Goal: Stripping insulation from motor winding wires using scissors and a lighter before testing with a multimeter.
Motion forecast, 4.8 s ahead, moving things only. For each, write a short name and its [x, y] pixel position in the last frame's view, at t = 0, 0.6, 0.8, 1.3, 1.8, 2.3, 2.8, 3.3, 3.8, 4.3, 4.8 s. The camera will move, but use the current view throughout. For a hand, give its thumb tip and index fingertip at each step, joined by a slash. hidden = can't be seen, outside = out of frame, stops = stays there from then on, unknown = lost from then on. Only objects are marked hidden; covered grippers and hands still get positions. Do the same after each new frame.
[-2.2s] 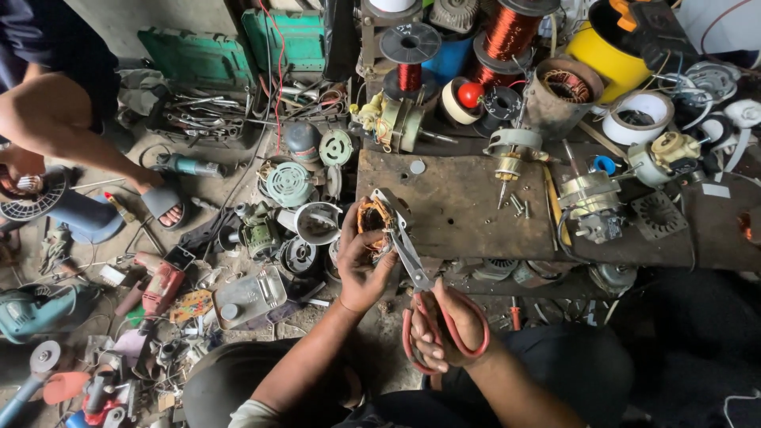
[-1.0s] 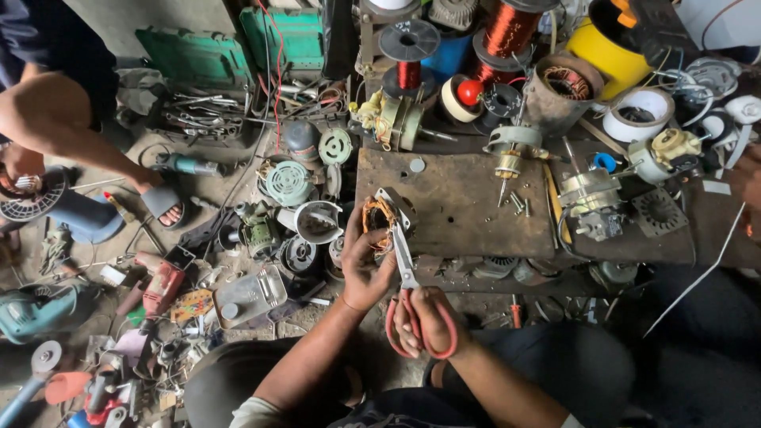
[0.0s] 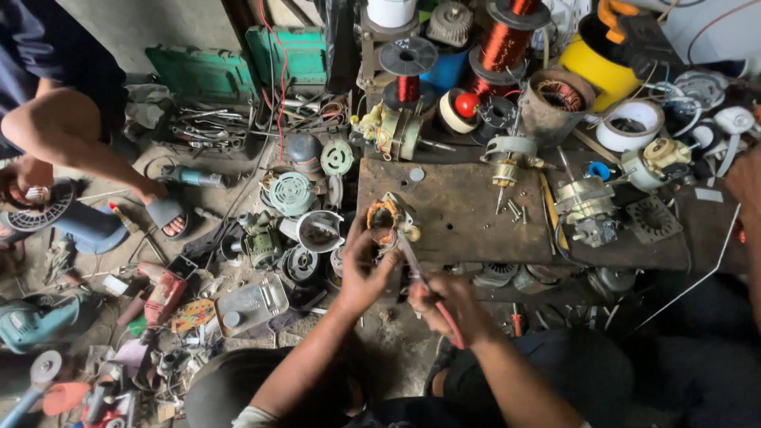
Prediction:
small motor stator with copper windings: [388, 221] [382, 234] [375, 236] [378, 239] [386, 233] [380, 233] [382, 231] [383, 228] [377, 227] [375, 227] [380, 231]
red-handled metal scissors: [426, 285] [475, 224] stops
left hand: [402, 248]/[392, 236] [377, 260]/[381, 245] [370, 271]/[380, 248] [361, 256]/[369, 232] [370, 246]/[364, 227] [364, 237]/[361, 231] [365, 226]/[358, 227] [380, 249]/[384, 231] [377, 249]/[381, 239] [375, 247]/[378, 236] [368, 247]/[374, 229]
right hand: [424, 294]/[422, 301] [425, 248]/[417, 224] [400, 251]/[385, 233] [399, 255]/[390, 248] [401, 248]/[390, 244] [386, 238]/[384, 236] [395, 253]/[386, 232] [405, 246]/[395, 240] [393, 241]/[391, 240] [422, 250]/[418, 227] [401, 235]/[387, 227]

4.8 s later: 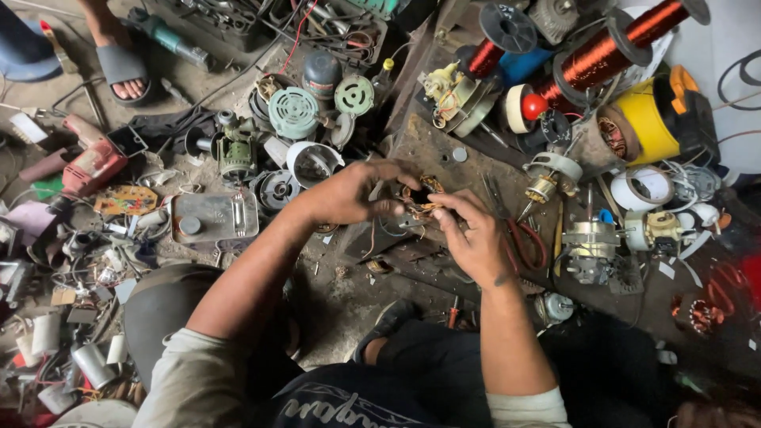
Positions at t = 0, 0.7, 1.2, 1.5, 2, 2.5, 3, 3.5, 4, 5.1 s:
left hand: [407, 210]/[417, 193] [402, 193]/[397, 188] [401, 198]/[398, 191] [401, 197]/[399, 189] [405, 191]/[403, 184] [404, 209]/[406, 175] [404, 237]/[411, 159] [394, 240]/[415, 181] [406, 240]/[420, 177] [394, 224]/[400, 189]
right hand: [438, 208]/[427, 195] [438, 214]/[436, 207] [425, 236]/[422, 231] [433, 213]/[430, 195] [438, 202]/[433, 195] [422, 235]/[416, 228] [429, 228]/[418, 223] [430, 230]/[426, 212] [432, 223]/[428, 212] [437, 198]/[432, 199]

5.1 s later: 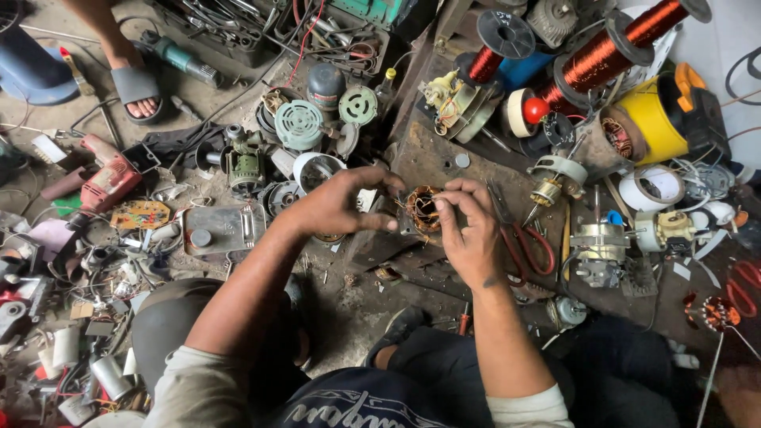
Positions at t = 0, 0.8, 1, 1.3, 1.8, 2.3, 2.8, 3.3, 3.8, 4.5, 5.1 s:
left hand: [397, 227]/[403, 193] [401, 193]/[406, 186] [394, 182]/[402, 188] [387, 184]/[396, 176] [392, 217]/[396, 210] [403, 223]/[399, 213] [406, 221]/[404, 215] [400, 225]/[402, 223] [406, 230]/[397, 221] [408, 231]/[403, 230] [390, 221]/[383, 220]
right hand: [440, 200]/[435, 201] [429, 210]/[433, 210] [434, 212]/[432, 212] [417, 231]/[426, 229] [413, 227]/[417, 226] [423, 231]/[421, 220] [420, 213]/[422, 211] [411, 217]/[418, 203] [406, 225]/[414, 205] [414, 225]/[413, 207] [454, 221]/[445, 201]

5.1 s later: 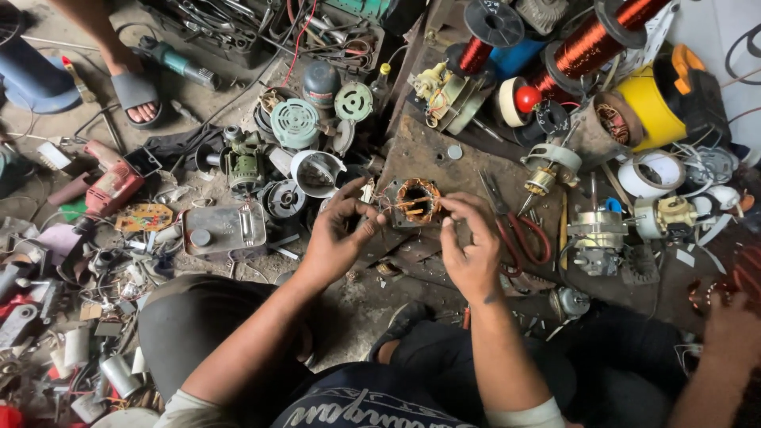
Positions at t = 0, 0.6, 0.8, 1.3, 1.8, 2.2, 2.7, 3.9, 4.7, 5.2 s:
left hand: [385, 221]/[379, 220] [385, 242]/[364, 227] [389, 233]/[383, 215] [381, 195]/[383, 195] [395, 219]/[395, 214] [392, 217]/[392, 210] [384, 230]/[385, 226] [410, 232]/[415, 207] [417, 228]/[418, 221] [400, 230]/[406, 217]
right hand: [449, 219]/[439, 200] [413, 254]/[409, 244] [412, 234]/[418, 209] [415, 228]/[417, 214] [426, 228]/[424, 220] [463, 229]/[461, 227] [438, 248]/[436, 235] [419, 225]/[419, 214] [445, 244]/[441, 242] [445, 237]/[445, 224]

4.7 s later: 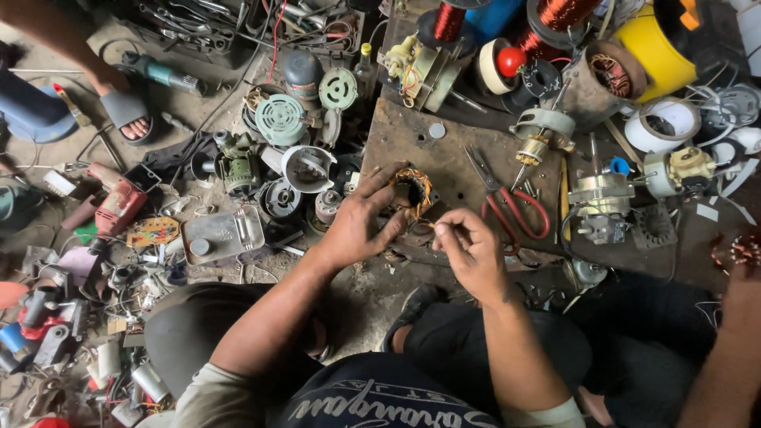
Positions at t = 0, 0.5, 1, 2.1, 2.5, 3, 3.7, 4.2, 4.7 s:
small motor stator with copper windings: [410, 193] [401, 189] [407, 188] [416, 193] [403, 185] [405, 187] [411, 190] [436, 201] [433, 201]
left hand: [407, 215]/[409, 206] [390, 218]/[394, 204] [405, 216]/[409, 206] [410, 221]/[412, 214] [402, 213]/[402, 205] [406, 216]/[403, 205] [414, 220]/[409, 210] [432, 253]/[422, 230] [436, 253]/[424, 228]
right hand: [441, 228]/[437, 225] [442, 220]/[440, 207] [438, 222]/[451, 192] [433, 215]/[447, 195] [437, 217]/[440, 195] [437, 219]/[440, 201] [435, 214]/[450, 176] [469, 208]/[462, 163] [460, 209]/[457, 166]

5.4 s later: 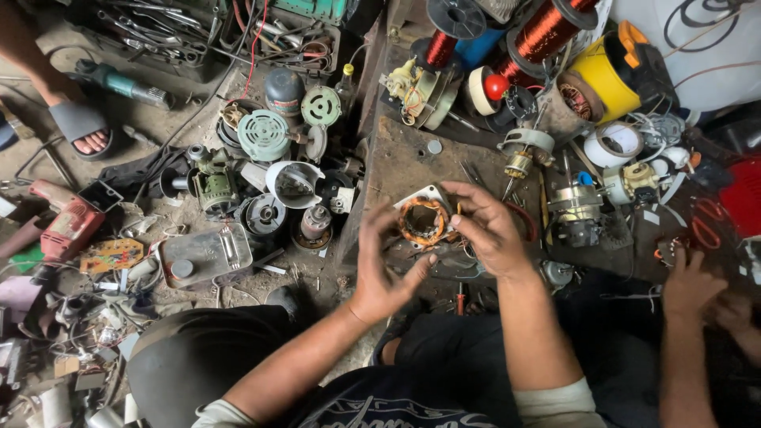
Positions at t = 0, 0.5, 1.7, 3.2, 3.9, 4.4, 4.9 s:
small motor stator with copper windings: [423, 219] [410, 229] [420, 234] [392, 192] stops
left hand: [432, 255]/[402, 211] [436, 253]/[396, 198] [447, 258]/[410, 210] [372, 207]/[375, 194] [360, 211]/[356, 209] [346, 212]/[343, 204] [328, 222]/[320, 241]
right hand: [448, 221]/[444, 180] [439, 222]/[431, 202] [447, 203]/[437, 188] [486, 234]/[481, 225] [472, 238]/[470, 231] [480, 243]/[483, 234] [480, 242]/[487, 237]

